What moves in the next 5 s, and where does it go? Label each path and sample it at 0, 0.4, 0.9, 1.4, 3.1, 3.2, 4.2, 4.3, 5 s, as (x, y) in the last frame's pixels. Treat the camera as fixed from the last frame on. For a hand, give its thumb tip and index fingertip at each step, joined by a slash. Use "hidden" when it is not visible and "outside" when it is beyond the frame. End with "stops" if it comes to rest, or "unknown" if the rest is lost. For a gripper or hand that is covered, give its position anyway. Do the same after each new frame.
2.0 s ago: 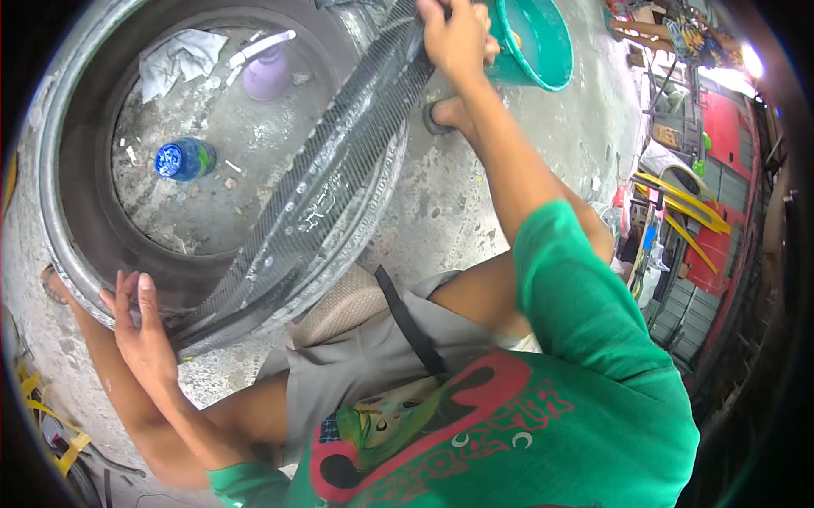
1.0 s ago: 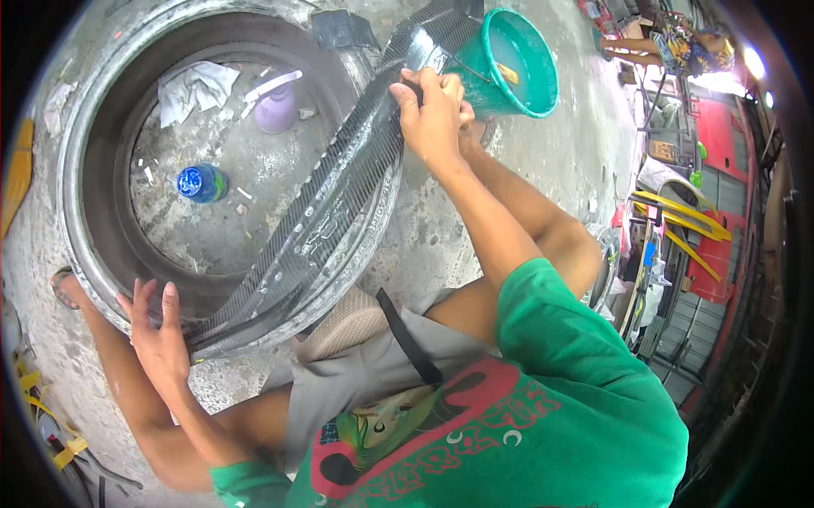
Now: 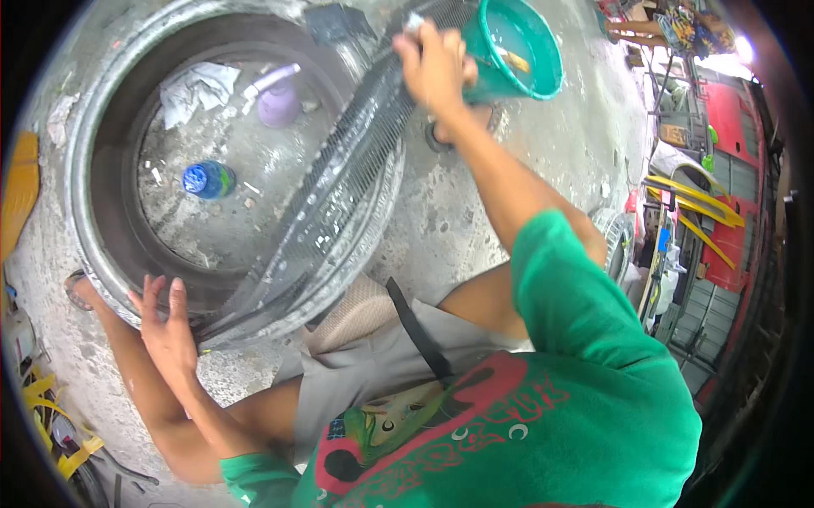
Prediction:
black sanding block: (416, 44) hidden hidden hidden hidden (329, 220) (308, 216) (308, 218) (302, 226)
left hand: (175, 283)/(161, 280) (175, 278)/(156, 271) (173, 276)/(154, 272) (171, 276)/(148, 267) (167, 275)/(155, 271) (170, 280)/(156, 275) stops
right hand: (394, 47)/(405, 38) (378, 86)/(386, 74) (351, 134)/(348, 118) (356, 134)/(353, 120) (357, 200)/(351, 186) (339, 218)/(329, 211) (316, 231)/(305, 212) (350, 188)/(341, 173) (311, 241)/(303, 230)

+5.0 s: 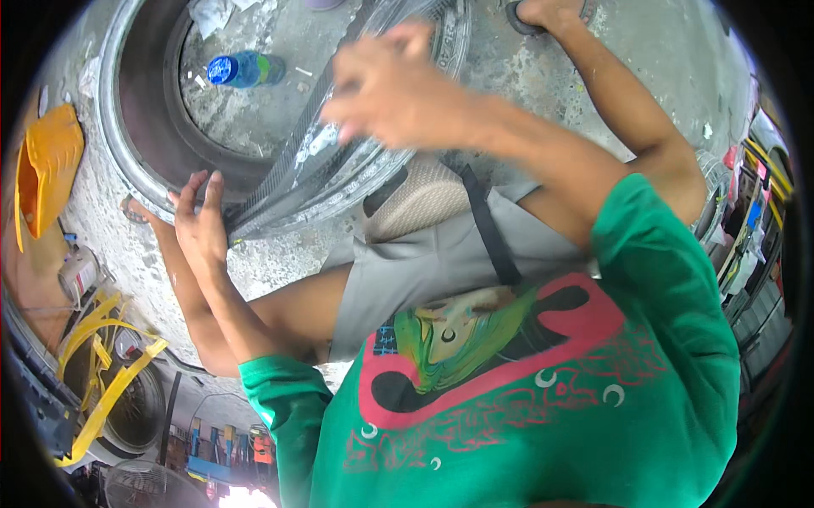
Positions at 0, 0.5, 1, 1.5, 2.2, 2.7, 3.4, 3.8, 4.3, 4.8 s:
black sanding block: (346, 94) (335, 113) (394, 80) outside outside outside outside outside outside outside
right hand: (357, 110)/(347, 98) (345, 143)/(344, 134) (379, 108)/(371, 87) outside outside outside outside outside outside outside

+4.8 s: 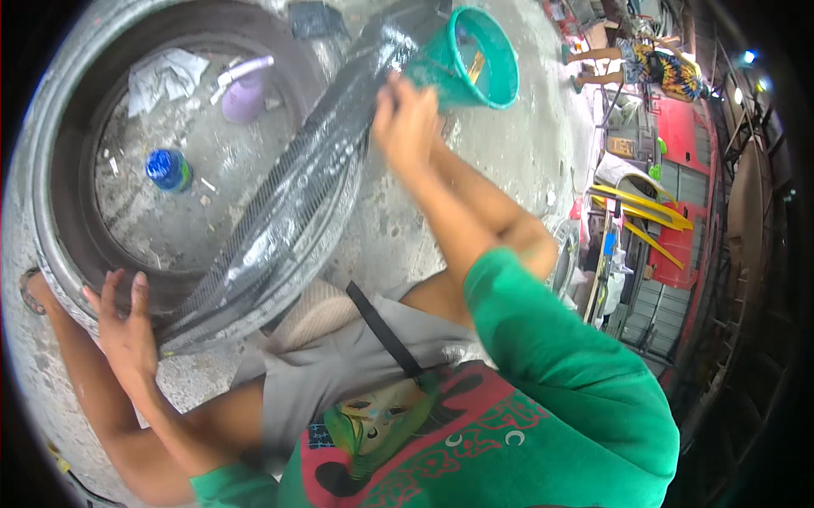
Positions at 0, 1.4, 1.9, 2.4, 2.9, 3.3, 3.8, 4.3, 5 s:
black sanding block: (392, 93) (381, 97) (406, 77) (341, 108) (337, 127) (342, 122) (348, 115) (353, 109) (337, 122)
left hand: (138, 277)/(116, 272) (125, 281)/(109, 276) (115, 292)/(100, 284) (118, 307)/(105, 300) (116, 313)/(104, 307) (118, 307)/(102, 297) (126, 289)/(91, 264) (122, 311)/(89, 286) (121, 304)/(92, 285)
right hand: (385, 95)/(396, 77) (397, 112)/(379, 102) (404, 94)/(394, 84) (361, 123)/(349, 131) (357, 112)/(354, 137) (377, 100)/(377, 112) (390, 95)/(386, 103) (359, 115)/(357, 126) (358, 118)/(366, 132)

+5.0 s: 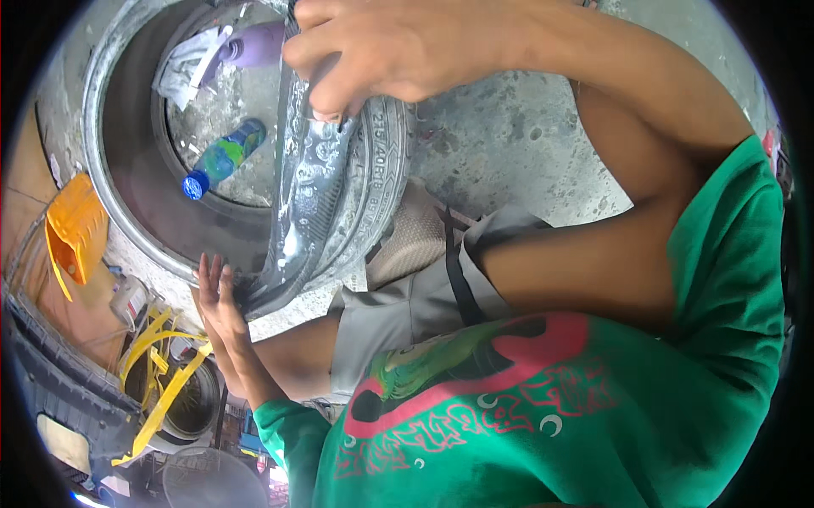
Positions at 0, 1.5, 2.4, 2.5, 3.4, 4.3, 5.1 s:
black sanding block: (324, 79) (413, 30) (403, 52) (373, 165) (372, 204) (352, 172) (378, 134)
left hand: (224, 268)/(203, 255) (228, 243)/(204, 231) (229, 247)/(211, 234) stops
right hand: (365, 49)/(380, 69) (410, 56)/(387, 45) (389, 91)/(374, 77) (373, 157)/(358, 148) (376, 199)/(341, 195) (369, 183)/(337, 164) (378, 147)/(361, 117)

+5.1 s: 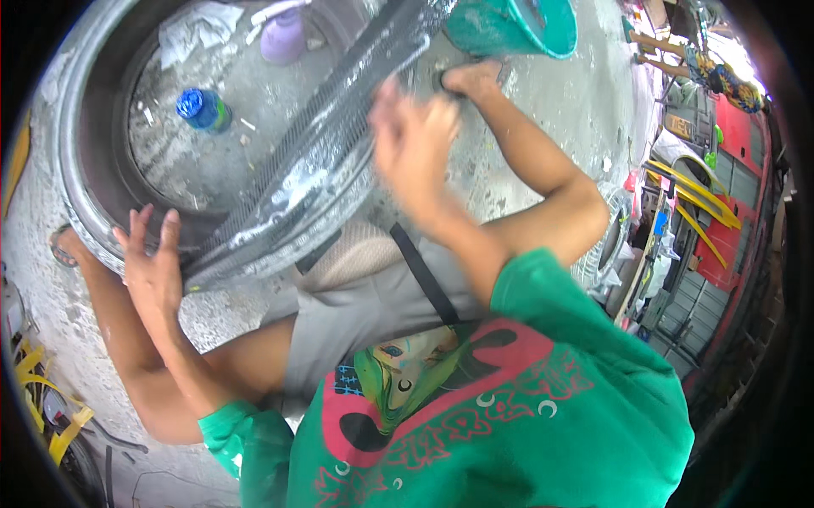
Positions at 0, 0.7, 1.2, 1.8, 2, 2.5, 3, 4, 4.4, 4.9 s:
black sanding block: (390, 108) (408, 83) (341, 157) (405, 87) (344, 181) (391, 95) (439, 25) (442, 26) (448, 10) outside
right hand: (384, 119)/(384, 92) (378, 112)/(375, 88) (354, 155)/(346, 136) (390, 113)/(376, 88) (345, 186)/(333, 158) (381, 116)/(380, 88) (426, 38)/(428, 21) (436, 22)/(443, 8) (443, 11)/(451, 2) outside

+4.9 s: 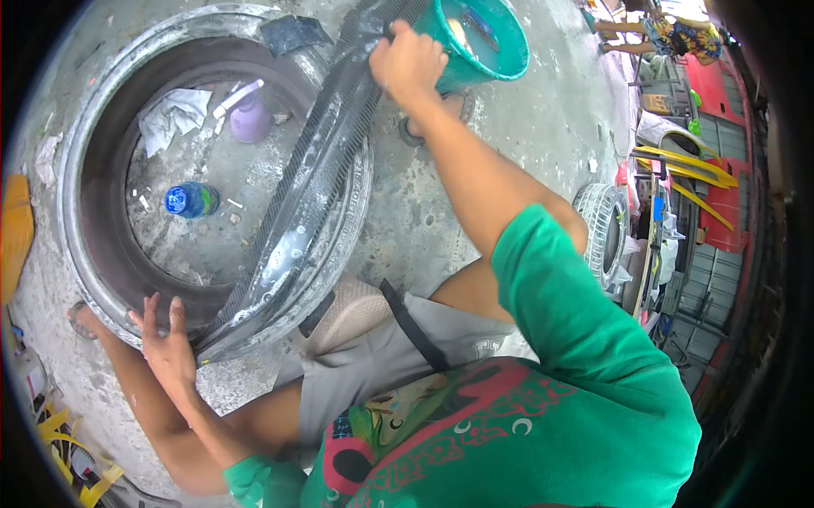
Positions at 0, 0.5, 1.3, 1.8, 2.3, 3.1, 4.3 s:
black sanding block: (390, 36) (364, 98) (353, 132) (369, 128) (382, 107) (387, 99) (376, 109)
right hand: (378, 50)/(388, 43) (367, 87)/(375, 76) (351, 132)/(357, 108) (373, 133)/(361, 120) (376, 114)/(373, 95) (371, 89)/(379, 81) (363, 103)/(365, 95)

